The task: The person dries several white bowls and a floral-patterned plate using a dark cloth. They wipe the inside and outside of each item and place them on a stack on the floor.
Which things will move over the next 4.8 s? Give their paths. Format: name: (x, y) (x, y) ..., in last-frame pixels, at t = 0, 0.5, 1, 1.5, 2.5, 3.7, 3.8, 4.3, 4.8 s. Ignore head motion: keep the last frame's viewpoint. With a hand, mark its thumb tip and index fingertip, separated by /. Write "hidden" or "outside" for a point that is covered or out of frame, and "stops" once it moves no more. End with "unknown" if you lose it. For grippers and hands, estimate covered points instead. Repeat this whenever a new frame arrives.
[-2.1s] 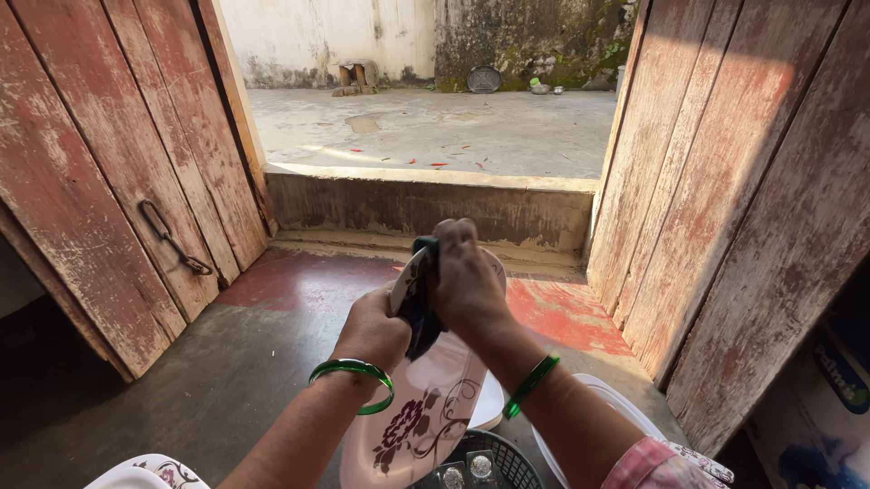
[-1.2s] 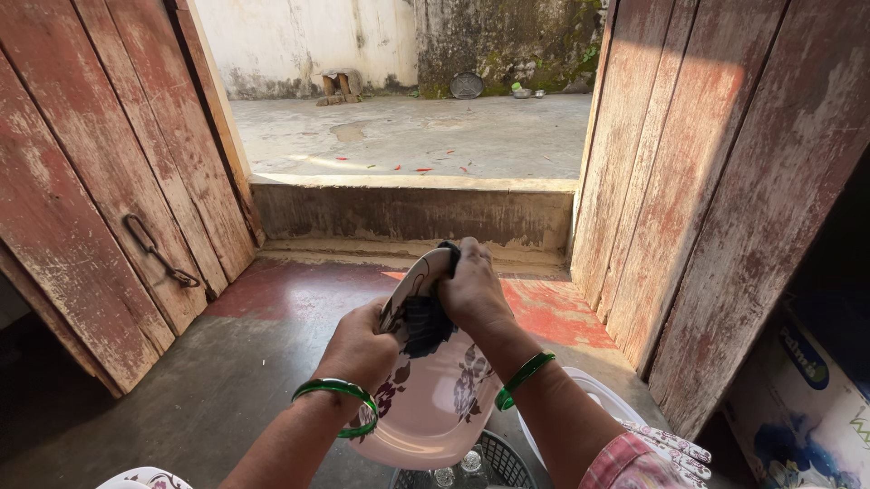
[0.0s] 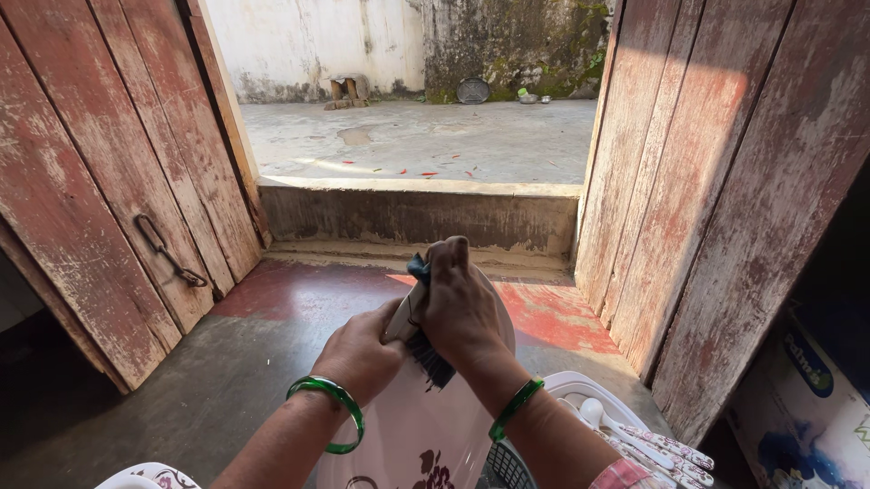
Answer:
floral-patterned plate: (419, 387) (418, 340) (452, 365) (413, 314) (463, 357) (461, 343) (472, 357) (461, 392) (457, 358)
dark cloth: (426, 326) (471, 319) (447, 279) (382, 330) (439, 263) (427, 296) (425, 257) (477, 296) (502, 332)
left hand: (395, 343)/(410, 301) (376, 303)/(376, 269) (412, 288)/(410, 278) (357, 258)/(355, 257) (416, 284)/(414, 276) (405, 263)/(418, 268) (417, 272)/(431, 281) (436, 322)/(443, 324) (447, 294)/(450, 269)
right hand: (426, 284)/(434, 257) (474, 319)/(502, 288) (439, 293)/(461, 255) (377, 356)/(397, 307) (442, 285)/(454, 233) (423, 314)/(431, 257) (427, 292)/(431, 235) (458, 268)/(458, 270) (560, 300)/(524, 304)

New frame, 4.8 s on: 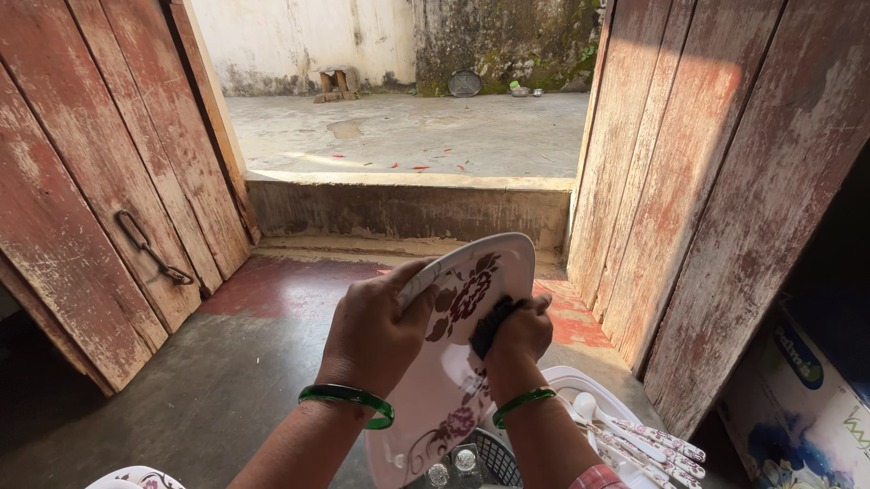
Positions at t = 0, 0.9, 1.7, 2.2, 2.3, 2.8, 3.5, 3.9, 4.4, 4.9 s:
floral-patterned plate: (446, 356) (427, 347) (428, 373) (413, 312) (419, 340) (367, 383) (375, 393) (414, 391) (410, 368) (405, 401)
dark cloth: (492, 326) (537, 346) (428, 303) (396, 350) (395, 304) (437, 300) (444, 303) (459, 310) (486, 313) (468, 314)
left hand: (434, 290)/(437, 264) (337, 316)/(342, 329) (403, 296)/(413, 294) (382, 277)/(392, 271) (390, 280)/(399, 276) (395, 286)/(394, 309) (403, 292)/(411, 300) (411, 309)/(413, 315) (397, 308)/(409, 307) (416, 335)/(417, 349)
right hand: (550, 293)/(515, 298) (559, 307)/(538, 332) (450, 285)/(461, 243) (413, 342)/(424, 303) (405, 316)/(430, 265) (423, 229)/(417, 222) (461, 233)/(447, 231) (478, 223)/(470, 223) (508, 241)/(494, 242) (478, 240)/(468, 236)

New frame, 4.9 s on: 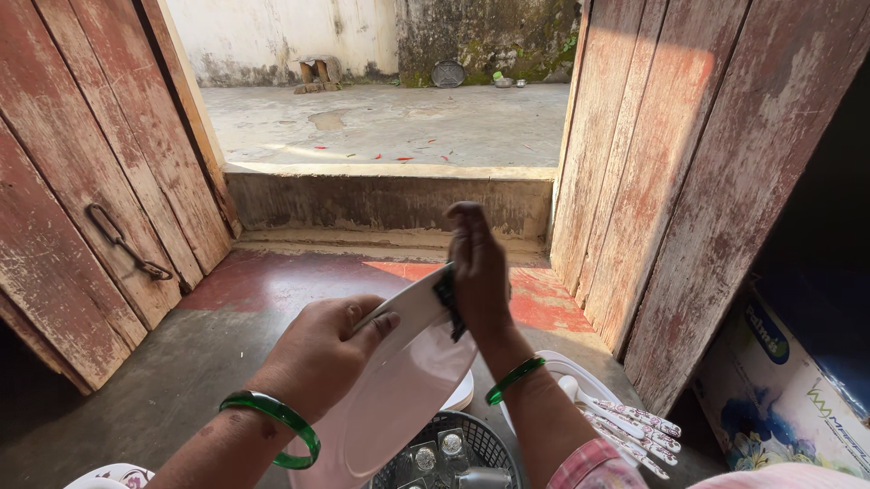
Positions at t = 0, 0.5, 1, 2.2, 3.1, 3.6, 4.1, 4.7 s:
floral-patterned plate: (387, 383) (389, 394) (395, 390) (382, 287) (401, 333) (384, 306) (403, 374) (382, 402)
dark cloth: (450, 299) (406, 316) (433, 308) (382, 355) (432, 307) (391, 336) (446, 296) (434, 322)
left hand: (397, 319)/(399, 333) (388, 309)/(399, 306) (400, 317)/(410, 325) (332, 250)/(346, 246) (366, 275)/(381, 273) (334, 262)/(356, 265) (391, 303)/(412, 315) (396, 331)/(399, 345)
right hand: (459, 226)/(449, 222) (404, 241)/(402, 230) (456, 231)/(447, 229) (400, 309)/(407, 289) (441, 275)/(451, 246) (369, 318)/(390, 273) (471, 214)/(445, 248) (446, 232)/(439, 283)

